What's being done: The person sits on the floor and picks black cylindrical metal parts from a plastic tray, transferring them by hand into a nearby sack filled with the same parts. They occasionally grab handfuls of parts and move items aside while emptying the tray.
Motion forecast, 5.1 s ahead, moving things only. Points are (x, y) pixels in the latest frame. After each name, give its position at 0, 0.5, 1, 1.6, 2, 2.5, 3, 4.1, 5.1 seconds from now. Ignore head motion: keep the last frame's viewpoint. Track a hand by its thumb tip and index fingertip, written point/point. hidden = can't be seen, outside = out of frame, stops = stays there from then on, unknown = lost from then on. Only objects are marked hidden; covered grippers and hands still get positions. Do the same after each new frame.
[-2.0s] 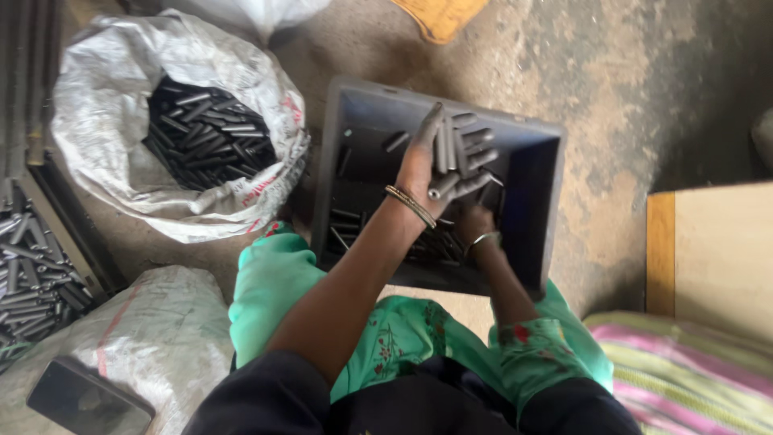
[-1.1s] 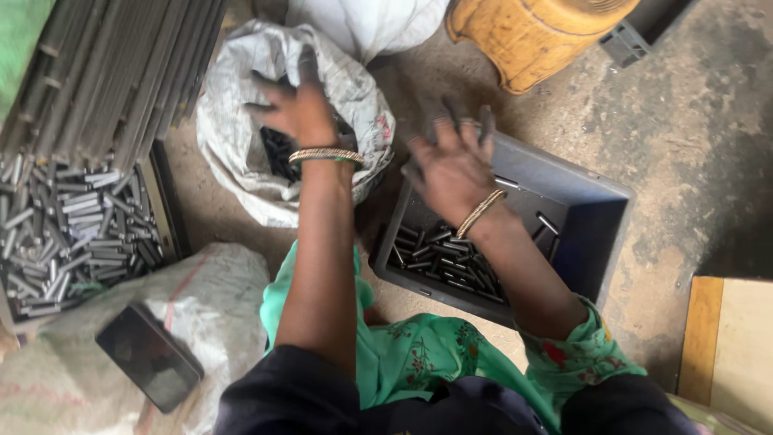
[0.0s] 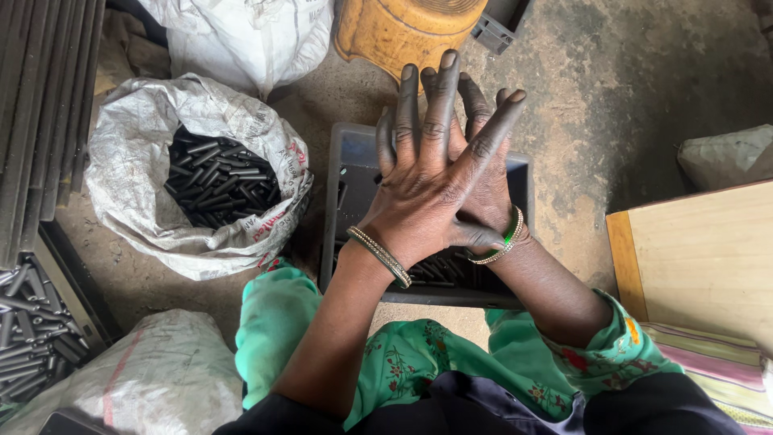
handful of black metal cylinders: hidden hidden hidden hidden hidden (455, 224) (470, 205) hidden hidden
left hand: (492, 246)/(515, 112) (494, 246)/(527, 208) (430, 193)/(431, 152) (442, 187)/(423, 156) (444, 187)/(425, 158) (447, 167)/(433, 175) (438, 154)/(462, 169) (244, 90)/(235, 83) (369, 119)/(377, 115)
right hand: (390, 165)/(416, 91) (425, 158)/(433, 104) (450, 205)/(455, 174) (375, 257)/(376, 234) (363, 236)/(365, 227) (488, 202)/(457, 199) (539, 188)/(469, 166) (383, 138)/(382, 122) (350, 254)/(364, 251)

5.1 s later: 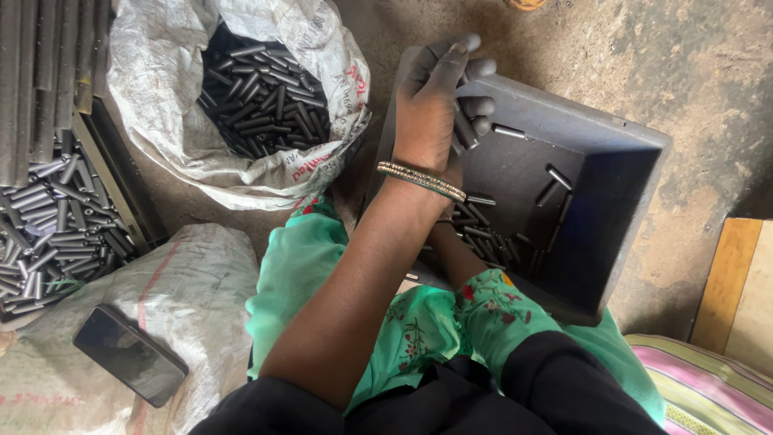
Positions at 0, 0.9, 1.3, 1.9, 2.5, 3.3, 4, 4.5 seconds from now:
handful of black metal cylinders: hidden hidden hidden hidden hidden hidden (478, 140) (480, 104)
left hand: (456, 53)/(470, 46) outside outside (338, 11)/outside (356, 8)/outside (439, 44)/(443, 41) (476, 79)/(490, 97) (453, 41)/(493, 43)
right hand: (398, 196)/(414, 194) (383, 38)/(360, 24) (494, 132)/(503, 116) (475, 130)/(504, 119) (401, 133)/(417, 104) (398, 76)/(416, 57) (479, 193)/(492, 162) (465, 193)/(485, 180)

